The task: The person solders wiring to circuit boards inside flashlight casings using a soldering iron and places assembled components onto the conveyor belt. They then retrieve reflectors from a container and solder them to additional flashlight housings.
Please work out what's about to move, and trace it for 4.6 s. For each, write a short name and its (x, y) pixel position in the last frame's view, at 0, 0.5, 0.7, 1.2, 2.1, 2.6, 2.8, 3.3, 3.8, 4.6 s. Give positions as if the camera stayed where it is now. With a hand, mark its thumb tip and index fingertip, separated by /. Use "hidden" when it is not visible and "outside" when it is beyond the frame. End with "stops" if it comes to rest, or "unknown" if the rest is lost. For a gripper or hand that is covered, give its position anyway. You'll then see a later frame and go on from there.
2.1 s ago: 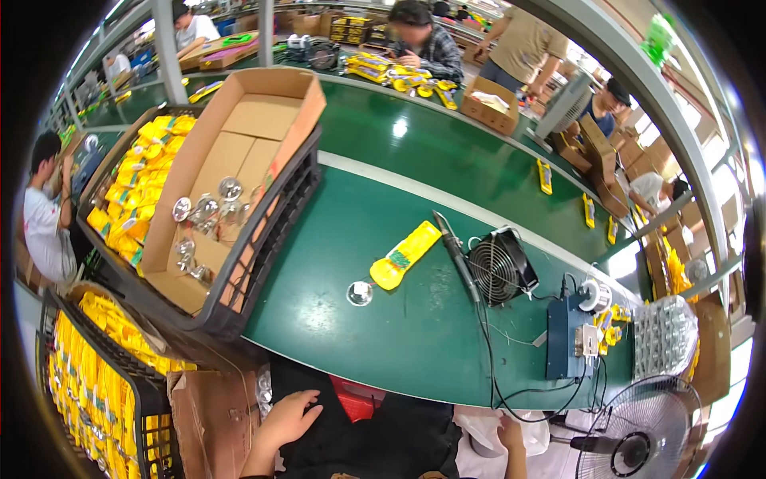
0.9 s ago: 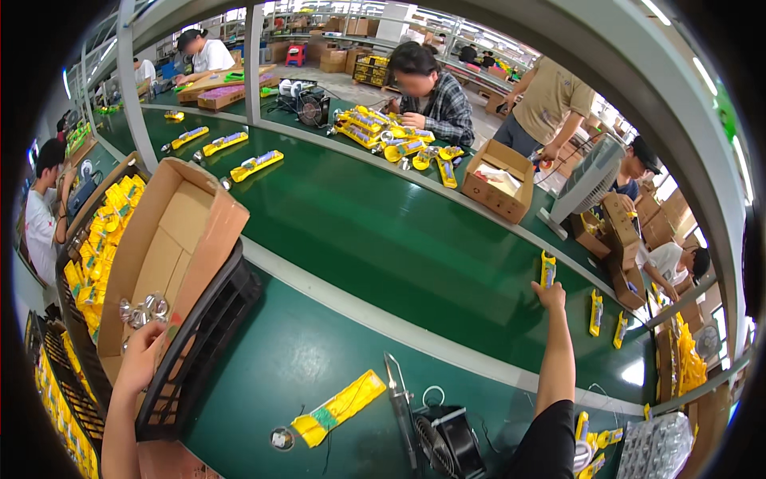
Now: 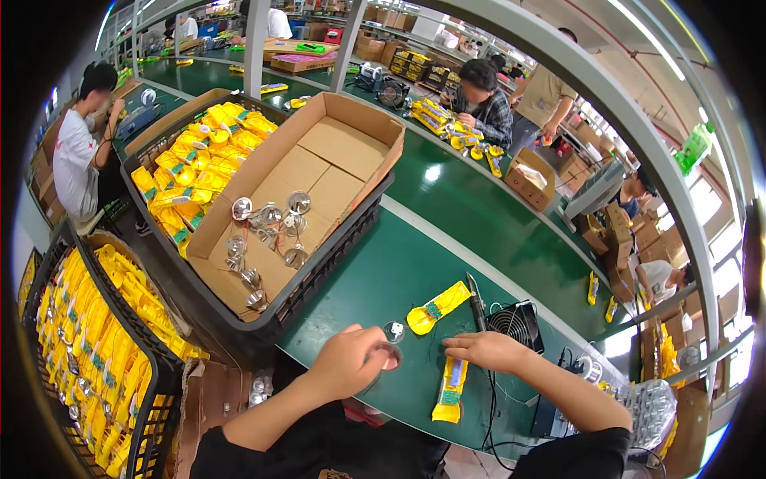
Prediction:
soldering iron: (478, 308) (476, 301) (474, 299) (485, 305) (520, 382) (507, 421) (515, 426) (516, 414) (517, 384) (503, 400)
yellow flashlight casing with battery: (451, 386) (439, 375) stops
silver reflector with wires: (389, 357) (416, 348) hidden hidden (410, 387) (405, 379) (408, 380) (391, 384) hidden hidden
left hand: (381, 351)/(381, 345) (421, 344)/(433, 347) (437, 351)/(436, 356) (491, 319)/(488, 321) (420, 382)/(425, 381) (402, 376)/(408, 362) (406, 388)/(418, 378) (389, 402)/(397, 395) (406, 410)/(416, 403) (420, 407)/(417, 406)
right hand: (468, 357)/(451, 349) (473, 325)/(475, 324) (477, 321)/(479, 320) (491, 339)/(503, 327) (542, 407)/(530, 389) (520, 432)/(519, 420) (525, 439)/(521, 427) (534, 427)/(525, 415) (536, 384)/(524, 380) (515, 402)/(514, 399)

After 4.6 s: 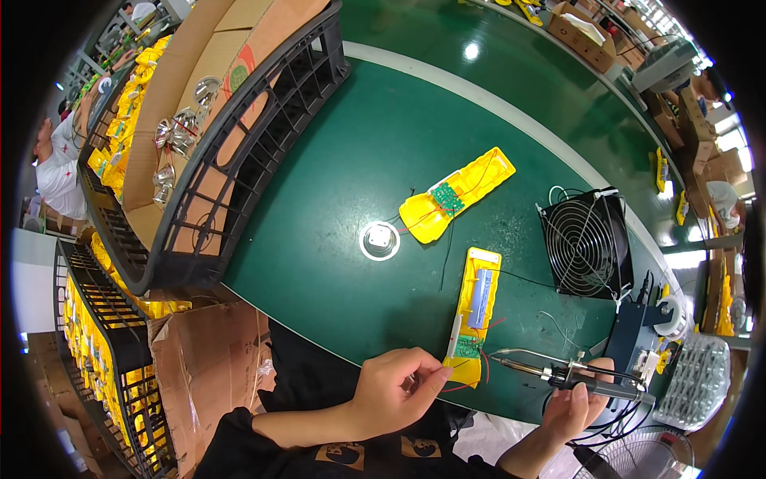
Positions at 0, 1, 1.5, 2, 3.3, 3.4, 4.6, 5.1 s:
soldering iron: (570, 378) (553, 375) (549, 371) (549, 371) (575, 392) (571, 388) (553, 371) (554, 371)
right hand: (587, 386)/(585, 370) (556, 380)/(572, 370) (557, 378)/(566, 363) (557, 376)/(568, 364) (591, 410)/(602, 389) (581, 407)/(595, 384) (558, 379)/(570, 364) (562, 380)/(575, 361)

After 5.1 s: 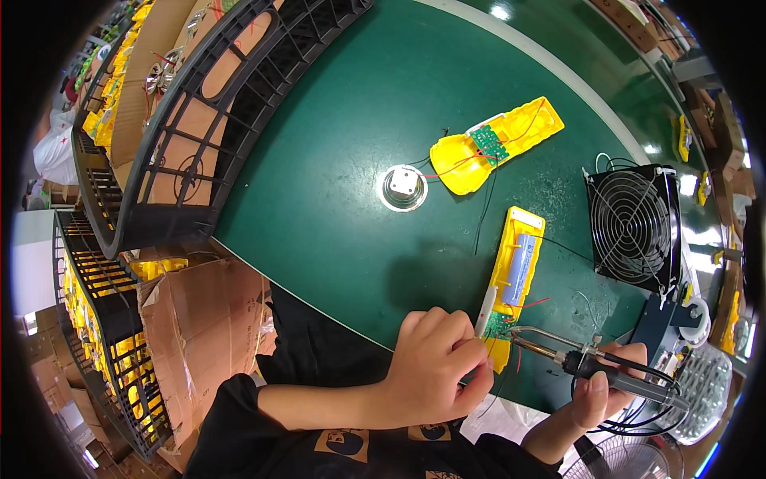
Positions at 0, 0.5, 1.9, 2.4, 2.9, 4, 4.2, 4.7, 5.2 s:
soldering iron: (589, 366) (600, 378) (613, 437) (589, 406) hidden hidden hidden (574, 431) (676, 325)
yellow flashlight casing with battery: (511, 286) (511, 286) (489, 272) outside (563, 15) (545, 4) stops
yellow flashlight casing with battery: (685, 138) (685, 138) (685, 138) (685, 138) (685, 138) (606, 63) (581, 86) (450, 191) (452, 205)
left hand: (479, 362)/(471, 367) (480, 361)/(470, 367) (476, 344)/(458, 304) (585, 8)/outside (598, 39)/(590, 14) (568, 52)/(582, 47) (549, 68)/(582, 66) (482, 184)/(505, 179) (455, 193)/(506, 176)
right hand: (598, 378)/(610, 357) (609, 393)/(622, 373) (620, 448)/(619, 429) (595, 437)/(599, 434) (592, 443)/(597, 442) (502, 432)/(510, 430) (525, 440)/(533, 435) (577, 465)/(585, 447) (692, 331)/(684, 316)

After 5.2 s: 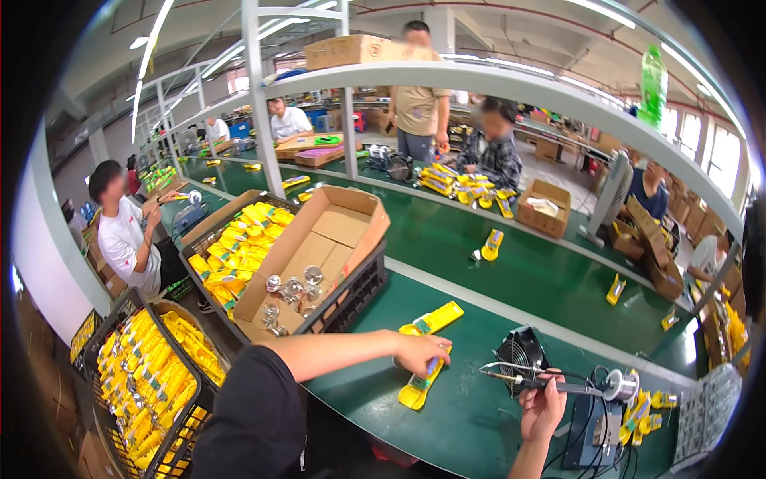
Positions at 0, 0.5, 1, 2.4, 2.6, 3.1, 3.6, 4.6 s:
soldering iron: (541, 384) (522, 386) (509, 386) (501, 396) (502, 395) (497, 386) (488, 403) (467, 407)
silver reflector with wires: hidden hidden (265, 301) (371, 413) (370, 416) (363, 403) (389, 418) (394, 417)
left hand: (423, 373)/(448, 363) (436, 368)/(427, 333) (298, 319)/(298, 314) (378, 394)/(380, 395) (377, 395)/(379, 396) (379, 398)/(381, 396) (404, 410)/(398, 411) (406, 410)/(400, 410)
right hand: (555, 381)/(547, 379) (522, 385)/(524, 379) (512, 383)/(505, 382) (512, 393)/(509, 390) (513, 393)/(511, 389) (506, 385)/(504, 381) (488, 402)/(500, 401) (464, 406)/(482, 406)

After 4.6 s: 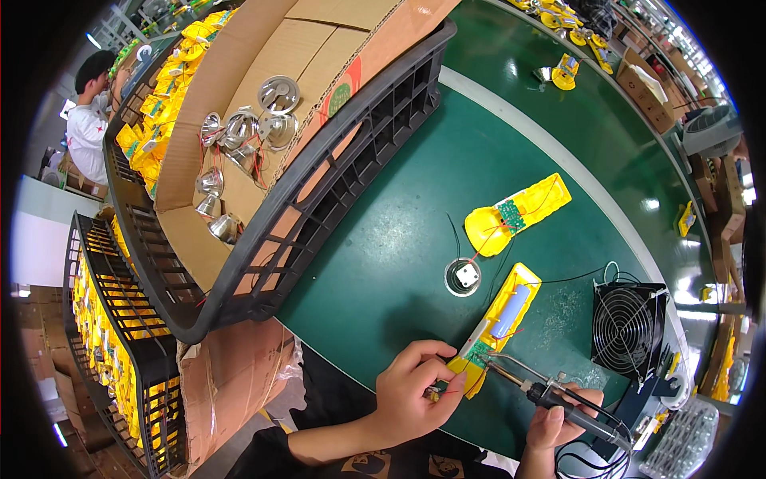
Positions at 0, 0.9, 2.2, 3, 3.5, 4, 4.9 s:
soldering iron: (553, 400) (549, 399) (591, 409) (553, 400) (550, 399) (566, 407) outside
yellow flashlight casing with battery: (496, 329) (496, 329) (496, 329) (496, 329) (496, 329) (496, 329) (571, 221)
silver reflector with wires: (436, 387) (437, 388) (426, 399) hidden hidden hidden (552, 233)
left hand: (456, 374)/(448, 376) (457, 373)/(449, 375) (456, 386)/(456, 383) (459, 376)/(457, 379) (460, 375)/(458, 379) (458, 375)/(457, 378) (576, 266)/(553, 241)
right hand: (553, 410)/(569, 399) (549, 407)/(564, 398) (602, 422)/(606, 415) (557, 413)/(568, 399) (554, 410)/(566, 397) (569, 419)/(580, 402) outside

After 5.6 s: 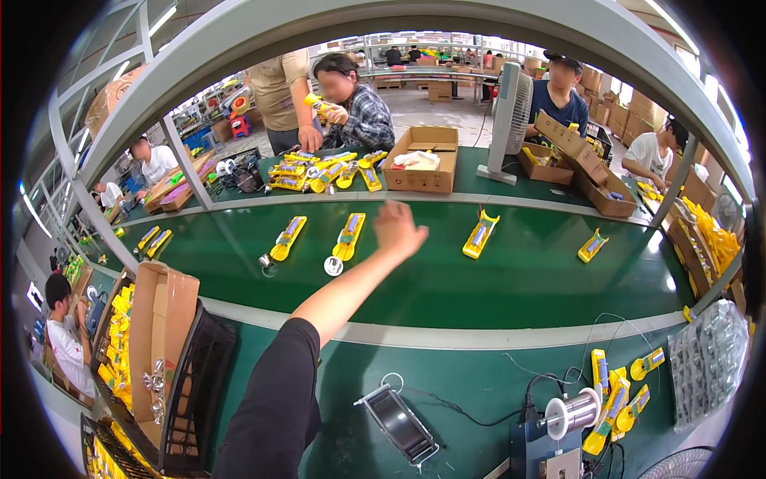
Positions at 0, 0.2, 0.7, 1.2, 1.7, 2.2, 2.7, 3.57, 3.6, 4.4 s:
yellow flashlight casing with battery: (480, 235) (480, 231) (434, 258) (317, 368) (307, 470) stops
bunch of silver reflectors: (154, 377) (154, 377) (154, 377) (154, 377) (154, 377) (158, 382) (170, 378) (179, 372) (179, 372) (140, 384)
left hand: (421, 233)/(403, 215) (483, 248)/(465, 235) (417, 272)/(419, 258) (315, 352)/(328, 348) (294, 475)/(302, 464) (154, 395)/(144, 379) (178, 402)/(161, 367) (173, 386)/(169, 368) (173, 385)/(170, 369) (139, 388)/(126, 370)
right hand: outside outside outside outside outside outside outside/(410, 478) outside outside outside/(399, 478)

